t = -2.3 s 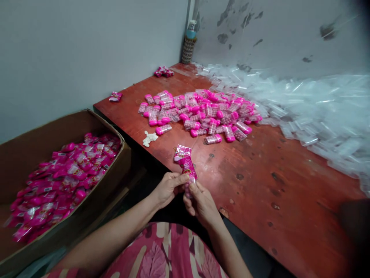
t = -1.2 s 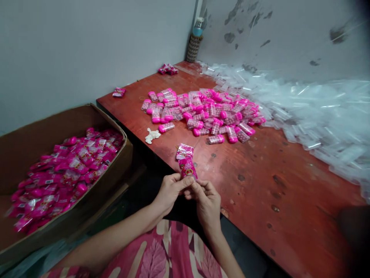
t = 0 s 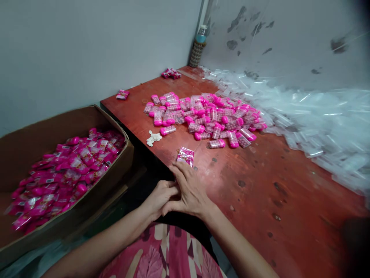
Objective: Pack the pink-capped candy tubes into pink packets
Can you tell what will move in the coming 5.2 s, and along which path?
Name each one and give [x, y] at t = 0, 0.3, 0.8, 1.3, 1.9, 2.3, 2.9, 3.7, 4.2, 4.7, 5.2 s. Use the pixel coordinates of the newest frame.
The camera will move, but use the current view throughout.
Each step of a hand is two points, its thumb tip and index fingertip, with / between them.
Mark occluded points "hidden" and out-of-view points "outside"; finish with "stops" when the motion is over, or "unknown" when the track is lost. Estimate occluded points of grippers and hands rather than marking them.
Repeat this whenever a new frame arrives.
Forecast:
pink-capped candy tube: [217, 144] [217, 144] [217, 144] [217, 144] [223, 147] [227, 149] [217, 156] [208, 157] [204, 155] [202, 184] [201, 181]
pink printed packet: hidden [185, 157] [187, 155] [193, 155] [183, 160] [188, 158] [192, 179] [189, 173] [189, 172] [188, 160] [197, 165]
left hand: [185, 188]/[184, 193] [110, 148]/[125, 145] [184, 157]/[187, 153] [193, 159]/[195, 157] [189, 157]/[187, 158] [188, 157]/[188, 159] [195, 174]/[196, 179] [181, 184]/[183, 185] [193, 169]/[192, 174] [189, 159]/[189, 162] [200, 164]/[199, 172]
right hand: [163, 210]/[170, 170] [192, 171]/[194, 158] [196, 166]/[194, 159] [198, 157]/[200, 151] [215, 142]/[222, 145] [228, 154]/[228, 152] [209, 155]/[214, 153] [197, 159]/[206, 158] [193, 157]/[199, 158] [201, 185]/[200, 191] [201, 183]/[196, 185]

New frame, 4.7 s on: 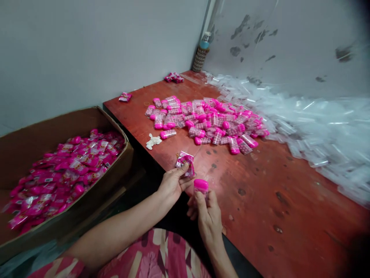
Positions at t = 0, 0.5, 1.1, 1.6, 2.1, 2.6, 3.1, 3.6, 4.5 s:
pink-capped candy tube: [200, 191] [199, 188] [198, 192] [200, 191] [194, 185] [144, 153] hidden hidden hidden
pink printed packet: [187, 165] [195, 170] [200, 172] [201, 171] [192, 168] [140, 151] hidden hidden hidden
pink printed packet: hidden hidden hidden hidden hidden [186, 162] [186, 161] [198, 163] [173, 158]
left hand: [188, 164]/[188, 167] [198, 171]/[197, 178] [204, 181]/[202, 184] [206, 183]/[204, 187] [197, 178]/[196, 182] [145, 160]/[154, 158] [185, 165]/[188, 159] [193, 166]/[192, 156] [174, 158]/[174, 159]
right hand: [199, 192]/[197, 198] [199, 189]/[194, 192] [199, 187]/[192, 194] [203, 186]/[196, 195] [200, 191]/[198, 187] [193, 180]/[190, 182] [200, 176]/[198, 182] [203, 165]/[207, 160] [191, 156]/[194, 150]

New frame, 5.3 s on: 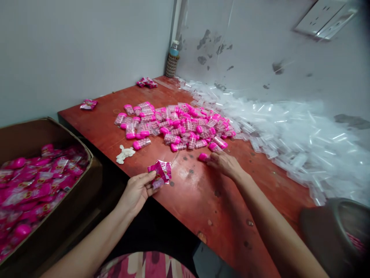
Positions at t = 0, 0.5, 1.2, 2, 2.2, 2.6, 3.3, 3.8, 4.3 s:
pink-capped candy tube: [206, 159] [199, 173] [199, 171] [176, 193] [174, 192] [174, 191] [172, 191] [170, 187] hidden
pink printed packet: [157, 174] [169, 181] [166, 178] [169, 174] [170, 174] [172, 174] [169, 176] [168, 180] hidden
left hand: [157, 173]/[159, 174] [168, 177]/[169, 179] [164, 179]/[164, 180] [169, 175]/[167, 179] [171, 178]/[170, 180] [176, 181]/[175, 185] [174, 182]/[173, 190] [174, 191]/[174, 196] [140, 174]/[141, 162]
right hand: [209, 162]/[211, 160] [197, 171]/[197, 165] [198, 177]/[203, 172] [180, 195]/[175, 198] [178, 195]/[172, 196] [178, 194]/[172, 199] [175, 195]/[174, 197] [173, 199]/[174, 193] [175, 186]/[175, 188]

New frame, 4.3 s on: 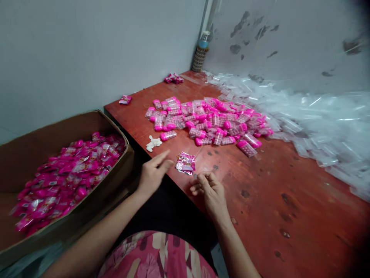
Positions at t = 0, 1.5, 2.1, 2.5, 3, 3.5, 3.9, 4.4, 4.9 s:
pink-capped candy tube: [247, 148] [242, 154] [247, 160] [240, 162] [219, 182] [205, 185] [204, 183] [204, 184] [205, 186]
pink printed packet: [186, 162] [191, 161] [203, 176] [195, 173] [190, 162] [198, 162] [201, 163] [203, 164] [202, 166]
left hand: [169, 160]/[169, 150] [193, 161]/[192, 164] [198, 180]/[199, 176] [197, 172]/[195, 176] [189, 159]/[190, 161] [194, 161]/[195, 165] [201, 164]/[200, 169] [206, 172]/[204, 177] [208, 177]/[205, 181]
right hand: [200, 176]/[199, 178] [244, 156]/[245, 155] [209, 166]/[211, 163] [225, 160]/[226, 156] [222, 182]/[216, 185] [207, 187]/[200, 188] [205, 184]/[200, 187] stops

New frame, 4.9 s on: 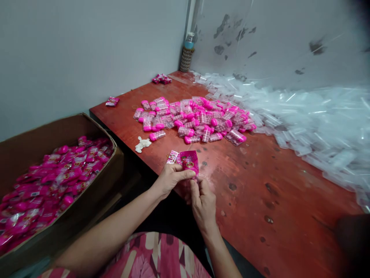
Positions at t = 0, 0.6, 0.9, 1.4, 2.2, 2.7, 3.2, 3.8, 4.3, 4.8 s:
pink-capped candy tube: [191, 182] [188, 176] [188, 175] [188, 173] [141, 157] [94, 141] hidden hidden hidden hidden
pink printed packet: [189, 163] [183, 163] [183, 160] [185, 165] [134, 151] [88, 139] hidden hidden hidden hidden
pink printed packet: hidden hidden hidden hidden hidden [176, 160] [176, 161] [183, 161] [174, 160] [167, 157]
left hand: [194, 173]/[192, 178] [188, 169]/[187, 173] [185, 166]/[186, 171] [191, 174]/[191, 180] [193, 192]/[191, 197] [106, 151]/[118, 147] [175, 164]/[178, 157] [178, 163]/[183, 158] [174, 157]/[177, 161] [165, 155]/[165, 158]
right hand: [191, 182]/[190, 184] [192, 184]/[194, 178] [190, 186]/[192, 180] [190, 186]/[193, 181] [169, 191]/[179, 175] [194, 166]/[196, 152] [190, 168]/[189, 162] [187, 160]/[191, 153] [182, 155]/[185, 151] [181, 154]/[182, 149]

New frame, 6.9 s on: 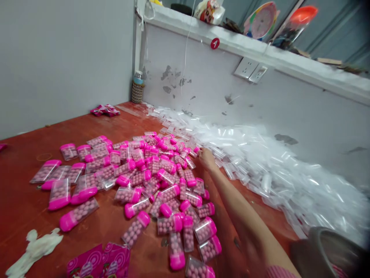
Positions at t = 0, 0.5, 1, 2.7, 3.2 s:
pink printed packet: hidden [87, 274] outside outside outside
heap of pink-capped candy tubes: [145, 176] [156, 182] [145, 207] stops
right hand: [198, 151]/[197, 151] [194, 164]/[195, 164] outside unknown

